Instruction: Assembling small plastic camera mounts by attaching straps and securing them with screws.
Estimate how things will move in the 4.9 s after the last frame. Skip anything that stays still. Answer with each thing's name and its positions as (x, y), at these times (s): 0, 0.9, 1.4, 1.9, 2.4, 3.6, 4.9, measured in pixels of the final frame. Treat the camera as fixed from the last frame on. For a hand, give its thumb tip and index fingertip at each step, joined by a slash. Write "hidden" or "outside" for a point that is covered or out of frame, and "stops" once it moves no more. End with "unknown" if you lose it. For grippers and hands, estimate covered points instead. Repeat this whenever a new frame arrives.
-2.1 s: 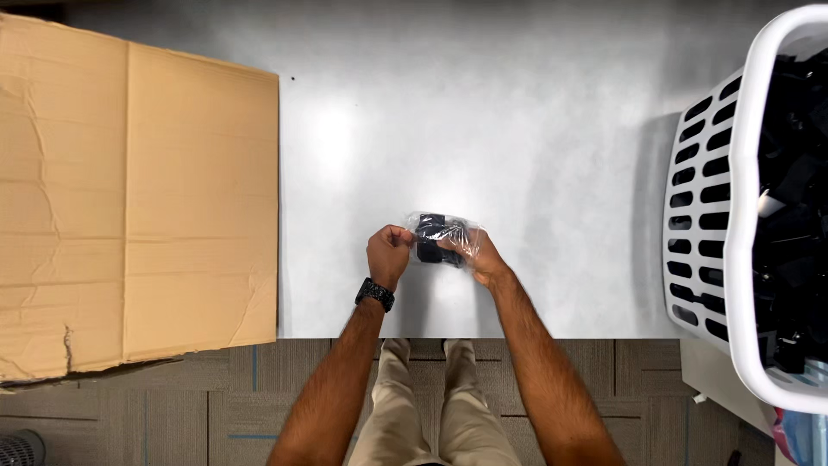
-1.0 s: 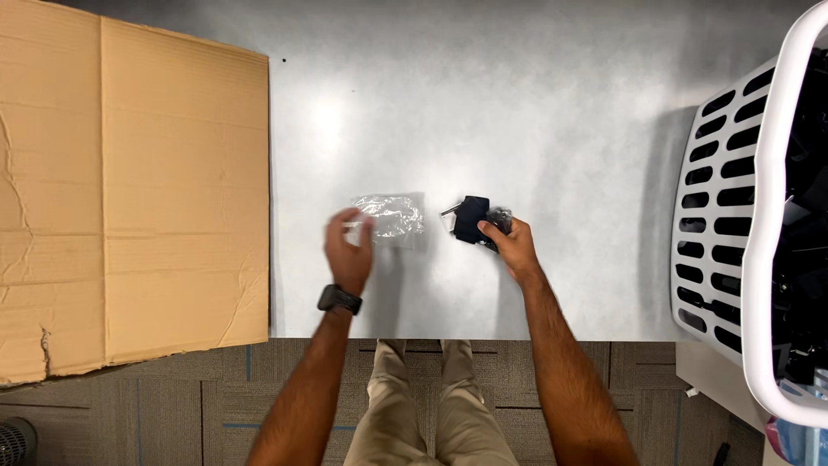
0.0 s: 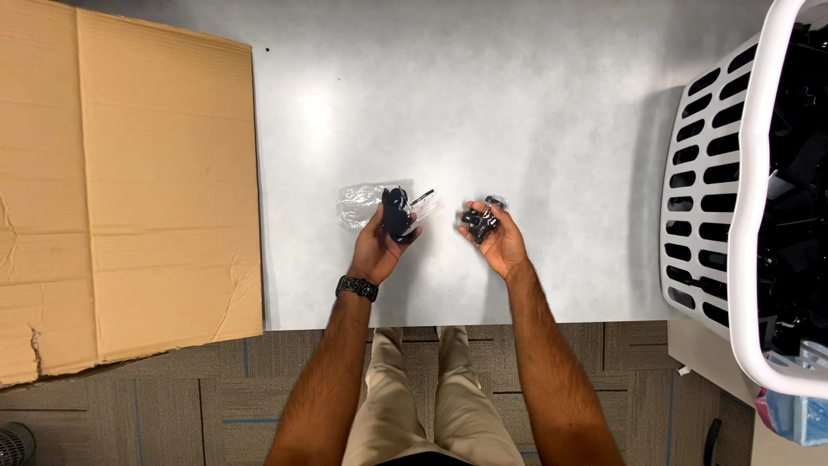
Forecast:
black strap with mounting plate: (397, 215) (396, 230) (407, 229) (415, 248) (410, 298) (395, 456) outside
small black mount adapter: hidden (468, 206) (469, 203) (511, 244) (481, 329) (469, 402) outside
left hand: (383, 202)/(400, 202) (379, 219)/(398, 218) (389, 218)/(411, 219) (400, 243)/(408, 222) (408, 294)/(432, 267) (432, 423)/(394, 417) outside
right hand: (493, 203)/(475, 203) (509, 216)/(510, 201) (472, 213)/(472, 201) (513, 251)/(513, 218) (430, 330)/(437, 299) (484, 394)/(493, 350) (453, 451)/(465, 421)

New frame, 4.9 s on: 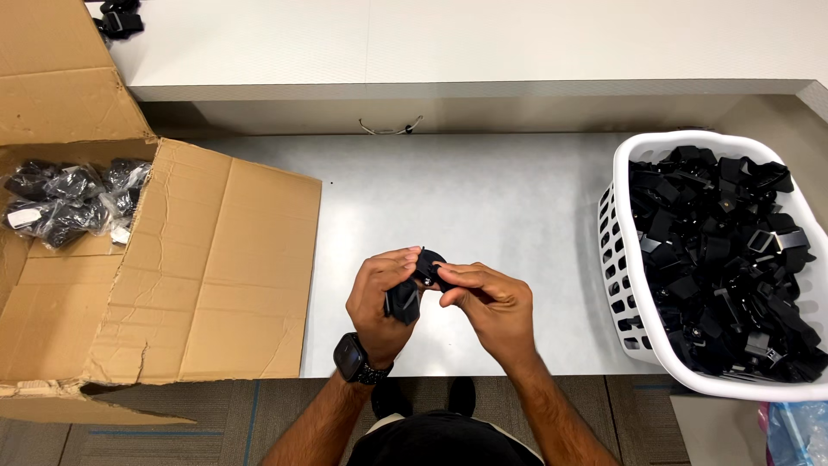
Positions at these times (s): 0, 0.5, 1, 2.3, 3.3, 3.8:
black strap with mounting plate: (408, 291) (414, 283) (395, 287) (366, 292) (406, 281) (410, 283)
small black mount adapter: (437, 269) (439, 270) (391, 255) (364, 266) (397, 248) (410, 255)
black thumbscrew: hidden hidden hidden (463, 255) (451, 269) (467, 278)
left hand: (432, 269)/(414, 267) (439, 275)/(427, 263) (392, 267)/(405, 270) (368, 273)/(366, 270) (403, 256)/(408, 252) (416, 260)/(420, 266)
right hand: (439, 295)/(443, 276) (443, 280)/(444, 264) (465, 252)/(455, 247) (458, 259)/(460, 257) (426, 269)/(428, 268) (439, 275)/(445, 281)

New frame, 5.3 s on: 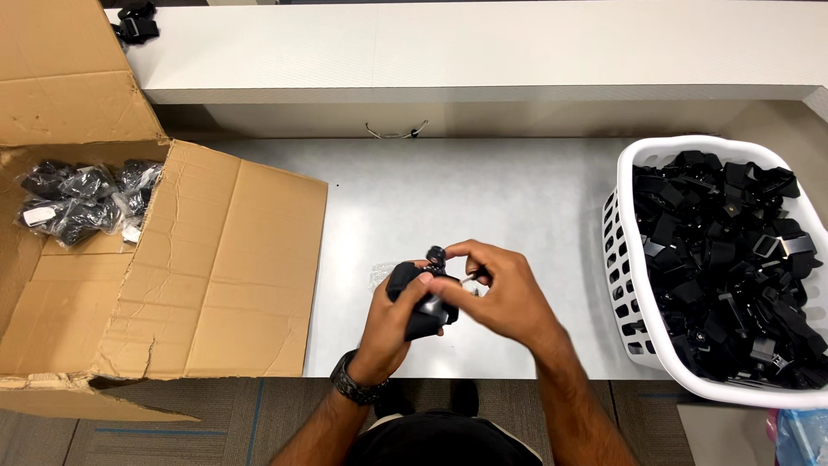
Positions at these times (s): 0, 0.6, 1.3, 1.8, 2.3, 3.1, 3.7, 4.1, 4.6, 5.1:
black strap with mounting plate: (420, 300) (416, 293) (422, 290) (414, 281) (415, 285) (418, 294) (422, 284) (428, 289) (432, 292) (465, 298)
small black mount adapter: (436, 255) (444, 270) (440, 273) (431, 265) (404, 242) (401, 251) (411, 241) (425, 242) (426, 253) (425, 273)
black thumbscrew: (474, 276) (458, 292) (460, 290) (444, 287) (466, 285) (467, 325) (485, 293) (494, 276) (495, 283) (506, 276)
left hand: (427, 271)/(438, 271) (425, 282)/(425, 265) (417, 296)/(425, 268) (412, 275)/(419, 261) (410, 260)/(416, 266) (415, 269)/(429, 261) (411, 258)/(423, 259) (418, 255)/(449, 273) (430, 268)/(429, 260) (450, 288)/(463, 282)
right hand: (447, 278)/(441, 258) (437, 288)/(442, 255) (460, 284)/(437, 264) (445, 274)/(436, 270) (424, 299)/(436, 265) (415, 342)/(437, 295) (443, 288)/(449, 278) (461, 260)/(456, 277) (456, 276)/(457, 293) (477, 259)/(467, 284)

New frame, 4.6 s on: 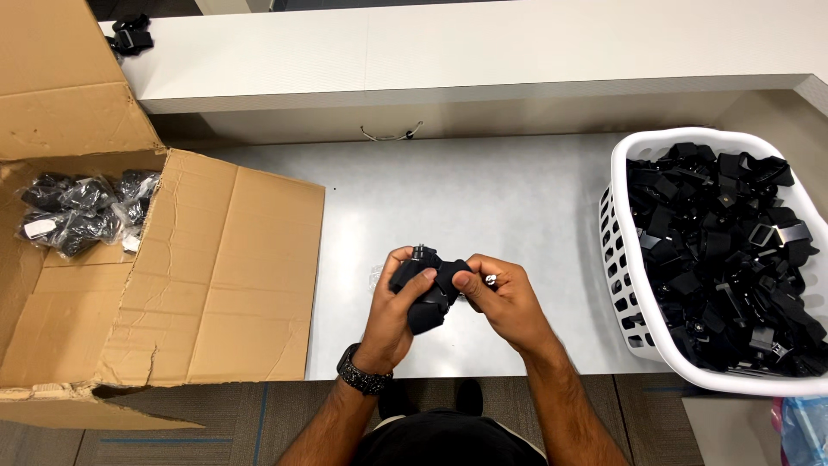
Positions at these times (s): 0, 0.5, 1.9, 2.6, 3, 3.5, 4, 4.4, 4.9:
black strap with mounting plate: (428, 290) (462, 296) (402, 309) (406, 324) (415, 313) (413, 310) (415, 307) (402, 299) (409, 293)
small black mount adapter: (422, 252) (422, 272) (362, 244) (397, 263) (408, 261) (424, 261) (426, 250) (411, 240) (424, 235)
black thumbscrew: (490, 280) (501, 272) (459, 289) (441, 273) (440, 264) (438, 265) (442, 260) (441, 255) (443, 247)
left hand: (426, 267)/(426, 259) (446, 286)/(460, 280) (378, 253)/(387, 286) (412, 279)/(413, 287) (414, 279)/(422, 252) (409, 272)/(413, 269) (414, 265)/(421, 261) (401, 256)/(407, 256) (412, 250)/(418, 247)
right hand: (451, 274)/(453, 291) (471, 256)/(463, 282) (432, 288)/(444, 273) (436, 274)/(431, 268) (438, 266)/(441, 260) (443, 271)/(458, 277) (433, 267)/(446, 263) (447, 266)/(448, 252) (458, 246)/(458, 269)

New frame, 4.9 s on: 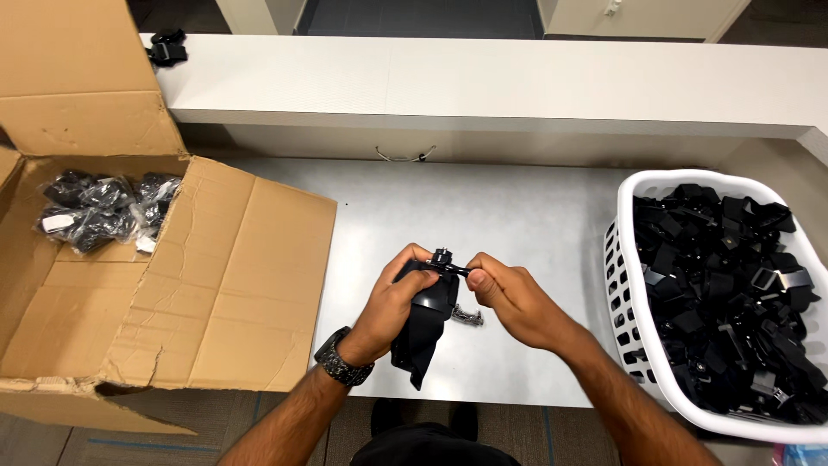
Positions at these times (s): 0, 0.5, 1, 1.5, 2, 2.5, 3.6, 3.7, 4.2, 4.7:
black strap with mounting plate: (424, 313) (425, 314) (429, 318) (429, 329) (429, 335) stops
small black mount adapter: (442, 258) (437, 255) (443, 260) (446, 273) (448, 280) stops
black thumbscrew: (459, 271) (460, 270) (466, 274) (461, 285) (465, 293) stops
left hand: (430, 271)/(436, 268) (430, 274)/(433, 271) (433, 277)/(436, 275) (434, 288)/(439, 285) (434, 290)/(439, 286) (435, 292)/(439, 290) (438, 297)/(442, 295) stops
right hand: (474, 271)/(472, 293) (458, 280)/(464, 269) (462, 277)/(470, 281) (469, 280)/(468, 306) (470, 281)/(474, 309) (477, 277)/(479, 317) (468, 301)/(474, 301) (474, 289)/(473, 318) (467, 301)/(476, 307) (468, 305)/(477, 299)

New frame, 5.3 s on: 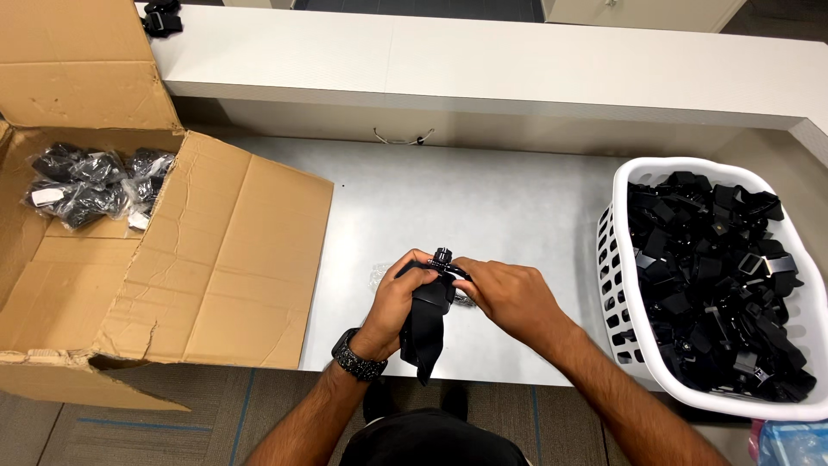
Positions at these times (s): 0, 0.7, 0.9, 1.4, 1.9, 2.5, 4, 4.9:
small black mount adapter: (442, 256) (446, 263) (440, 258) (443, 259) (447, 259) (445, 263) (464, 283) (420, 296)
black thumbscrew: (458, 272) (463, 275) (460, 272) (456, 272) (462, 271) (460, 277) (473, 289) hidden
left hand: (433, 273)/(438, 270) (431, 272)/(435, 268) (431, 272)/(436, 268) (432, 273)/(437, 270) (435, 274)/(442, 271) (438, 280)/(444, 275) (449, 285)/(461, 279) (413, 309)/(408, 300)
right hand: (459, 281)/(458, 266) (465, 260)/(481, 293) (455, 281)/(461, 278) (467, 265)/(463, 296) (460, 280)/(471, 282) (459, 283)/(470, 285) (481, 274)/(482, 306) (464, 317)/(464, 301)

